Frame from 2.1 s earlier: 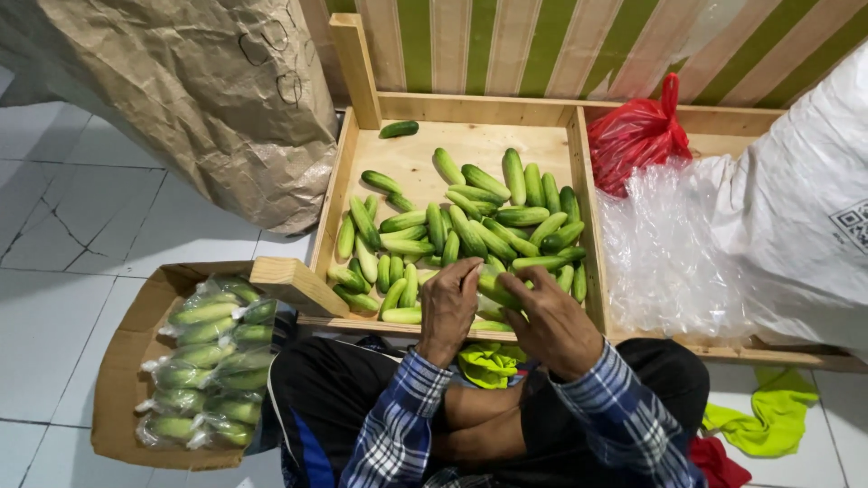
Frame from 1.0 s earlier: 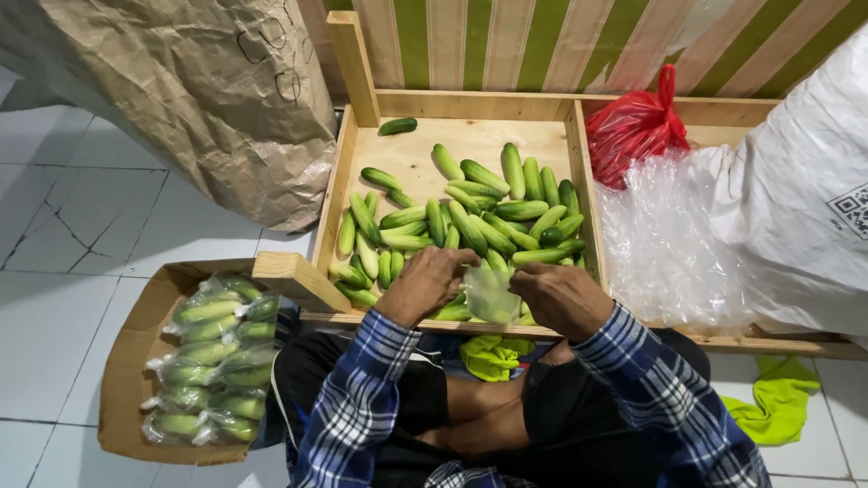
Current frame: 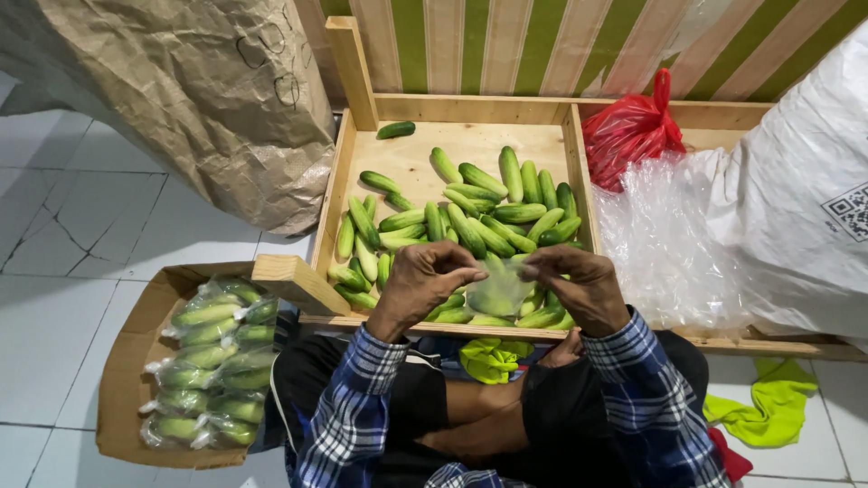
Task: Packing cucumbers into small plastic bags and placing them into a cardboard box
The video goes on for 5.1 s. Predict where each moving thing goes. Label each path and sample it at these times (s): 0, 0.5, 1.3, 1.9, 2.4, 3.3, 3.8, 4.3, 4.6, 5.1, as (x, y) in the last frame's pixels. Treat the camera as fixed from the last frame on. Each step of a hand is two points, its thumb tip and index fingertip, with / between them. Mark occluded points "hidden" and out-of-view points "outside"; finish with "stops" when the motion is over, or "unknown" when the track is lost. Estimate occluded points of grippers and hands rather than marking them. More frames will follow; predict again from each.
cucumber in a small clear plastic bag: (499, 290) (498, 287) (494, 297) (493, 302) (496, 300) (486, 315) (494, 308) (499, 303) (494, 320) (490, 310)
left hand: (486, 274)/(483, 265) (474, 269)/(478, 266) (483, 274)/(481, 271) (494, 286)/(495, 279) (497, 280)/(498, 275) (494, 288)/(492, 276) (504, 283)/(501, 275) (503, 285)/(505, 275) (505, 287)/(500, 278) (503, 286)/(492, 284)
right hand: (525, 269)/(525, 258) (524, 266)/(526, 255) (514, 282)/(520, 276) (506, 288)/(511, 277) (509, 272)/(516, 266) (502, 285)/(507, 277) (513, 284)/(516, 277) (509, 290)/(515, 280) (508, 289)/(511, 281) (500, 298)/(507, 281)

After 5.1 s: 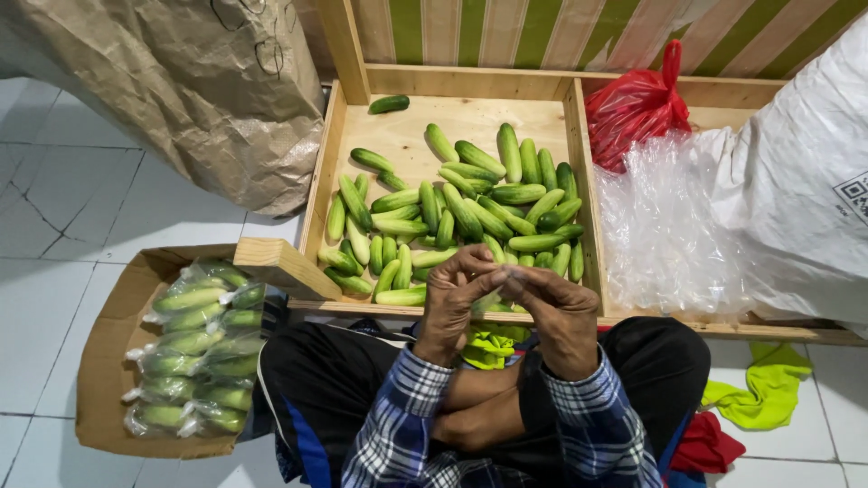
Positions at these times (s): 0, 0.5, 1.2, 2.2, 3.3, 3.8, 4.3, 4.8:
cucumber in a small clear plastic bag: (491, 297) (484, 329) (485, 334) (491, 322) (469, 289) (478, 297) (463, 291) (465, 303)
left hand: (504, 271)/(493, 269) (512, 289)/(519, 288) (504, 284)/(512, 287) (499, 279)/(504, 280) (476, 269)/(487, 262) (467, 277)/(498, 273) (462, 285)/(478, 272) (465, 303)/(493, 298)
right hand: (501, 285)/(509, 267) (513, 301)/(512, 285) (519, 280)/(514, 271) (511, 285)/(507, 268) (492, 273)/(492, 263) (498, 309)/(498, 298) (486, 330)/(483, 320) (481, 337)/(479, 330)

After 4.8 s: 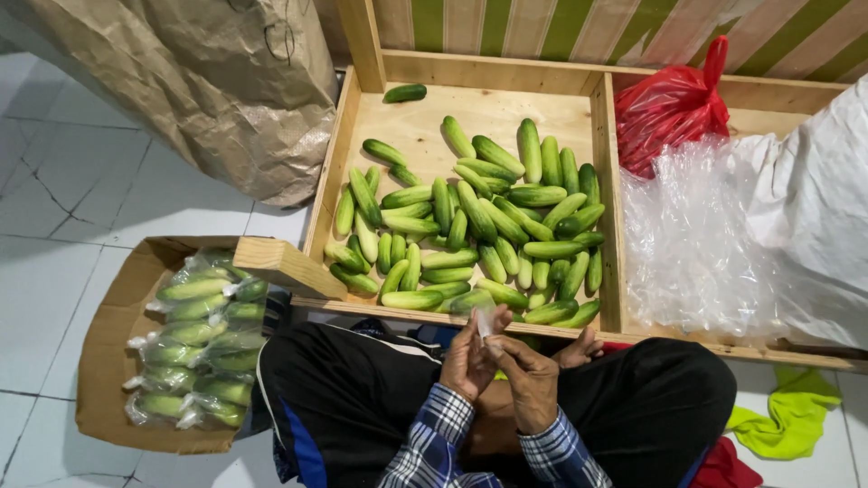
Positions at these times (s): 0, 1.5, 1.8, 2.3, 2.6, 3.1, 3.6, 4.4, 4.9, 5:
cucumber in a small clear plastic bag: (476, 312) (470, 309) (460, 308) (454, 312) (461, 315) (472, 307) stops
left hand: (476, 311)/(505, 307) (455, 306)/(459, 301) (457, 308)/(459, 299) (452, 313)/(447, 310) (464, 314)/(461, 307) (466, 313)/(470, 308) (473, 311)/(474, 305) (471, 310)/(471, 310) stops
right hand: (492, 350)/(489, 342) (469, 298)/(463, 285) (457, 290)/(457, 284) (457, 304)/(452, 298) (462, 319)/(457, 303) (474, 312)/(473, 308) (481, 312)/(478, 310) (476, 308)/(476, 301) stops

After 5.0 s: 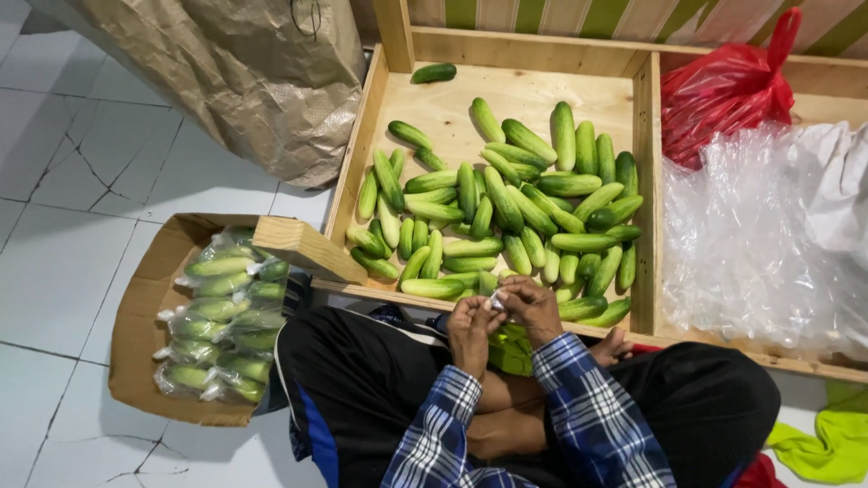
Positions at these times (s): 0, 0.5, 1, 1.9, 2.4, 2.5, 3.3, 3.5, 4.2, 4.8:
cucumber in a small clear plastic bag: (491, 293) (497, 298) (406, 292) (238, 330) (267, 266) (274, 263) (274, 253) (277, 252) (262, 252) (262, 252)
left hand: (488, 301)/(489, 301) (491, 295)/(489, 293) (374, 301)/(367, 299) (198, 346)/(200, 349) (246, 266)/(245, 274) (255, 261)/(253, 268) (260, 247)/(254, 248) (257, 263)/(255, 256) (286, 302)/(286, 290) (373, 273)/(369, 245)
right hand: (500, 293)/(502, 288) (498, 298)/(494, 266) (410, 317)/(416, 261) (263, 329)/(263, 315) (249, 322)/(248, 272) (249, 321)/(258, 267) (284, 323)/(271, 279) (274, 323)/(269, 278) (304, 330)/(300, 305) (388, 263)/(386, 234)

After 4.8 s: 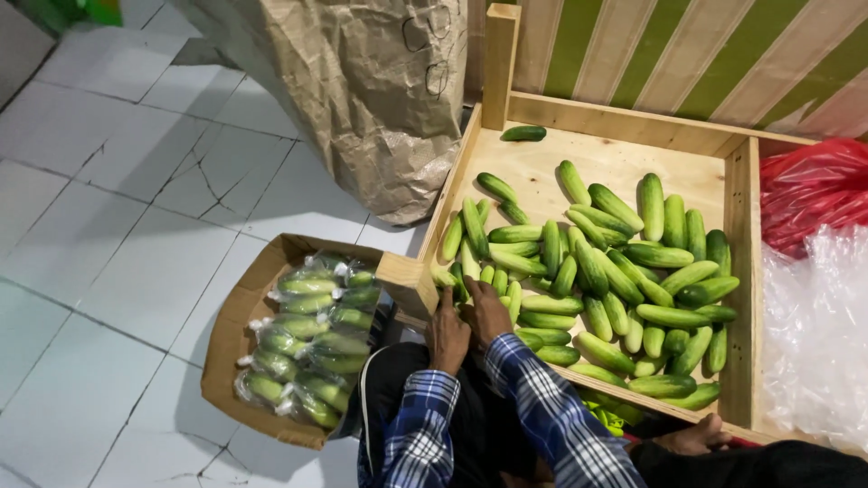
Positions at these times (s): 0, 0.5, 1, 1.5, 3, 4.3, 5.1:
neon yellow-green wiping cloth: (602, 412) (602, 412) (602, 412) (570, 404) (621, 381) (585, 449) (595, 480)
pale green cucumber with a dark tip: (446, 281) (446, 281) (473, 298) (503, 317) (607, 416) (598, 397) (594, 407)
left hand: (453, 313)/(451, 285) (464, 315)/(457, 286) (485, 332)/(504, 298) (503, 333)/(502, 306) (594, 390)/(588, 347) (577, 373)/(589, 349) (572, 382)/(592, 362)
right hand: (461, 304)/(464, 276) (455, 308)/(451, 281) (508, 319)/(505, 297) (561, 427)/(592, 408) (647, 407)/(651, 373) (608, 449)/(617, 421) (605, 477)/(609, 456)

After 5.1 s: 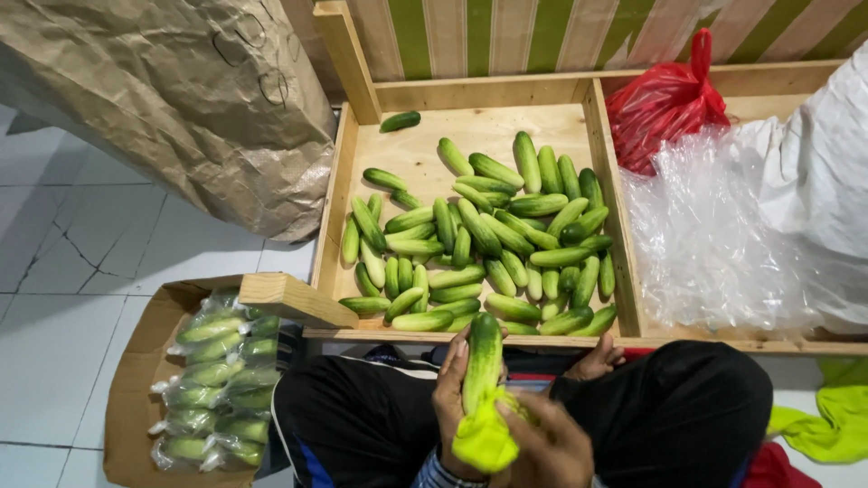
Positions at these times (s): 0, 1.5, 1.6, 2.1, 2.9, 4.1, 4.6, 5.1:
neon yellow-green wiping cloth: (488, 434) (522, 315) (514, 314) (505, 351) (521, 374) hidden hidden hidden
pale green cucumber with a dark tip: (481, 366) (504, 354) (495, 349) (468, 331) (472, 327) (655, 210) (668, 204) (648, 196)
empty small clear plastic bag: hidden hidden hidden hidden hidden (704, 254) (705, 217) (678, 212)
left hand: (461, 349)/(479, 325) (478, 328)/(503, 312) (470, 323)/(495, 309) (447, 311)/(461, 306) (449, 310)/(469, 298) (691, 216)/(664, 219) (705, 206)/(676, 212) (682, 199)/(662, 200)
right hand: (501, 428)/(499, 408) (535, 331)/(536, 303) (530, 329)/(529, 303) (518, 370)/(511, 342) (643, 245)/(646, 242) (692, 234)/(699, 229) (691, 221)/(692, 219) (679, 211)/(683, 204)

